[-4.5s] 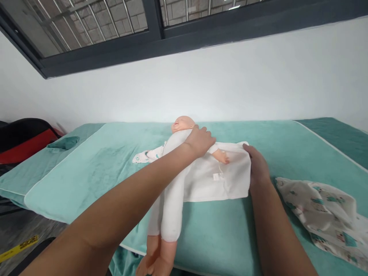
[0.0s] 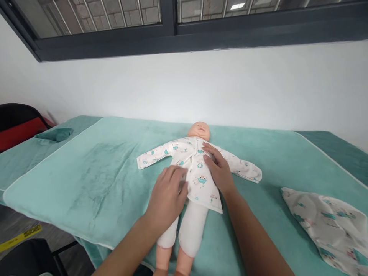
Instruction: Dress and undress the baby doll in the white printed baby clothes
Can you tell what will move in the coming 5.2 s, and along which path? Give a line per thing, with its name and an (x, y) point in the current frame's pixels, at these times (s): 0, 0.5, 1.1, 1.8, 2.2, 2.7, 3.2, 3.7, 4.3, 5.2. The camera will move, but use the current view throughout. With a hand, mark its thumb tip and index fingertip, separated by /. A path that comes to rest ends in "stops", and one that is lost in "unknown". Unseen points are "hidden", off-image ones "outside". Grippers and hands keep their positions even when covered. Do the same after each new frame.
white printed baby shirt: (194, 167) (192, 170) (192, 168) (193, 169) (192, 169) (195, 159) (196, 157) stops
left hand: (184, 182)/(188, 174) (171, 195)/(177, 193) (182, 188)/(185, 187) (186, 202)/(188, 203) (166, 173)/(166, 168) (181, 152)/(180, 146) (159, 157)/(154, 153) (149, 150)/(148, 147) (147, 155)/(142, 148) (152, 161)/(153, 154)
right hand: (205, 157)/(202, 150) (209, 162)/(206, 155) (211, 163)/(208, 157) (212, 163)/(209, 160) (222, 160)/(218, 171) (216, 157)/(211, 155) (223, 158)/(223, 154) (233, 155)/(231, 154) (247, 155)/(253, 153) (259, 148)/(261, 142)

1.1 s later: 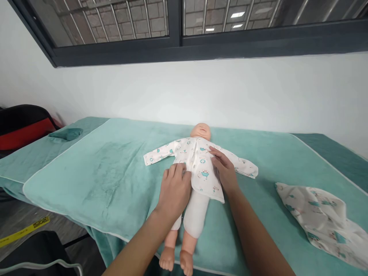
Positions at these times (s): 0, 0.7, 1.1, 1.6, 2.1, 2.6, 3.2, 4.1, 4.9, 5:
baby doll: (193, 175) (193, 175) (193, 175) (197, 167) stops
white printed baby shirt: (195, 164) (196, 164) (194, 165) (197, 156) stops
left hand: (186, 180)/(189, 179) (191, 190)/(193, 191) (172, 167)/(171, 163) (186, 149)/(184, 144) (165, 154)/(160, 150) (155, 147)/(154, 145) (154, 152)/(150, 146) (158, 158)/(159, 151) (170, 172)/(172, 170) (176, 175)/(175, 172)
right hand: (212, 159)/(210, 154) (214, 159)/(211, 156) (222, 157)/(219, 167) (216, 154)/(212, 153) (223, 156)/(223, 152) (232, 153)/(231, 152) (245, 153)/(251, 152) (257, 147)/(258, 142) (239, 170)/(241, 159) (245, 182)/(243, 170)

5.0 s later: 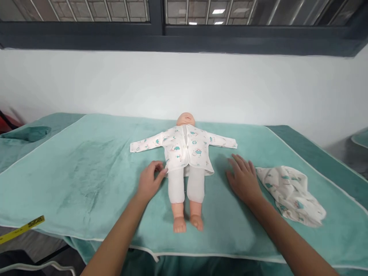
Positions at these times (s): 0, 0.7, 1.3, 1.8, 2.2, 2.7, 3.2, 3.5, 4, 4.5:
baby doll: (186, 158) (186, 158) (185, 158) (185, 148) (184, 154) stops
white printed baby shirt: (186, 147) (186, 147) (186, 146) (185, 135) (182, 144) stops
white printed baby pants: (291, 193) (279, 193) (217, 175) (213, 160) (218, 169) (221, 175) (182, 212) (168, 242) (182, 241) hidden
right hand: (229, 171)/(228, 160) (283, 202)/(283, 187) (212, 157)/(206, 156) (212, 148)/(210, 152) (224, 160)/(223, 161) (236, 141)/(232, 152) (196, 181)/(185, 159) (183, 199)/(164, 167) (183, 174)/(186, 156) (218, 164)/(261, 154)

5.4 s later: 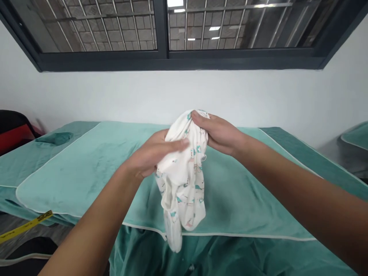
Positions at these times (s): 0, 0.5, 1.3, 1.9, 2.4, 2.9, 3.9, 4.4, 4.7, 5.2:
white printed baby pants: (183, 175) (183, 187) (192, 183) (183, 181) (178, 184) (179, 191) (192, 197) (189, 182) (195, 181) (194, 178)
left hand: (190, 138)/(191, 138) (185, 143)/(188, 145) (192, 170)/(189, 173) (180, 160)/(185, 154) (178, 158)/(180, 152) (190, 162)/(187, 162) (202, 185)/(206, 173) (200, 167)/(204, 157) (204, 173)/(205, 161) (196, 161)/(200, 154)
right hand: (190, 115)/(180, 129) (181, 152)/(174, 155) (190, 142)/(181, 147) (193, 158)/(183, 158) (190, 174)/(182, 173) (188, 179)/(182, 179) (207, 179)/(203, 175) (209, 164)/(209, 164) (210, 165)/(203, 165) (209, 165)/(203, 160)

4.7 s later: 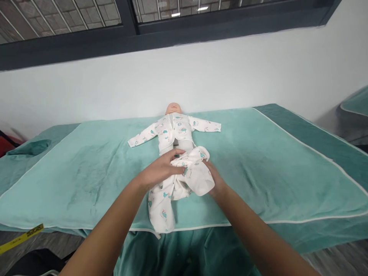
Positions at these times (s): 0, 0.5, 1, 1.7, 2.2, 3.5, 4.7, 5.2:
white printed baby pants: (179, 179) (179, 175) (177, 170) (169, 173) (170, 171) (181, 167) (179, 184) (177, 175)
left hand: (187, 170)/(189, 155) (180, 156)/(184, 147) (179, 152)/(176, 147) (171, 146)/(168, 145) (168, 148)/(173, 145) (168, 151)/(171, 150) (163, 187)/(167, 181) (156, 172)/(157, 169)
right hand: (196, 159)/(190, 159) (194, 159)/(189, 153) (195, 151)/(196, 151) (172, 151)/(172, 146) (167, 149)/(163, 145) (171, 154)/(169, 148) (173, 169)/(174, 168) (174, 172)/(170, 165)

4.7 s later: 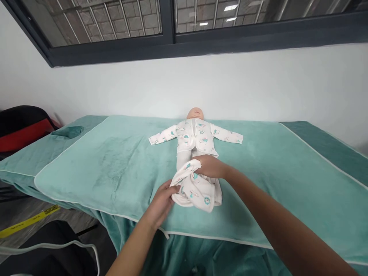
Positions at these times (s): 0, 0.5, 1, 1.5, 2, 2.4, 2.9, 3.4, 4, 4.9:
white printed baby pants: (197, 187) (194, 179) (193, 173) stops
left hand: (183, 187)/(186, 183) (174, 172)/(175, 168) (176, 158)/(176, 155) (173, 155)/(175, 152) (170, 162)/(171, 155) (191, 151)/(188, 146) (155, 143)/(155, 145) (175, 161)/(177, 158) (175, 163)/(173, 160) (175, 160)/(176, 161)
right hand: (192, 171)/(192, 171) (192, 175)/(188, 167) (193, 160)/(190, 157) (191, 156)/(193, 154) (193, 154)/(195, 154) (201, 150)/(199, 148) (239, 145)/(242, 149) (205, 160)/(209, 164) (207, 169)/(212, 169) (211, 163)/(212, 162)

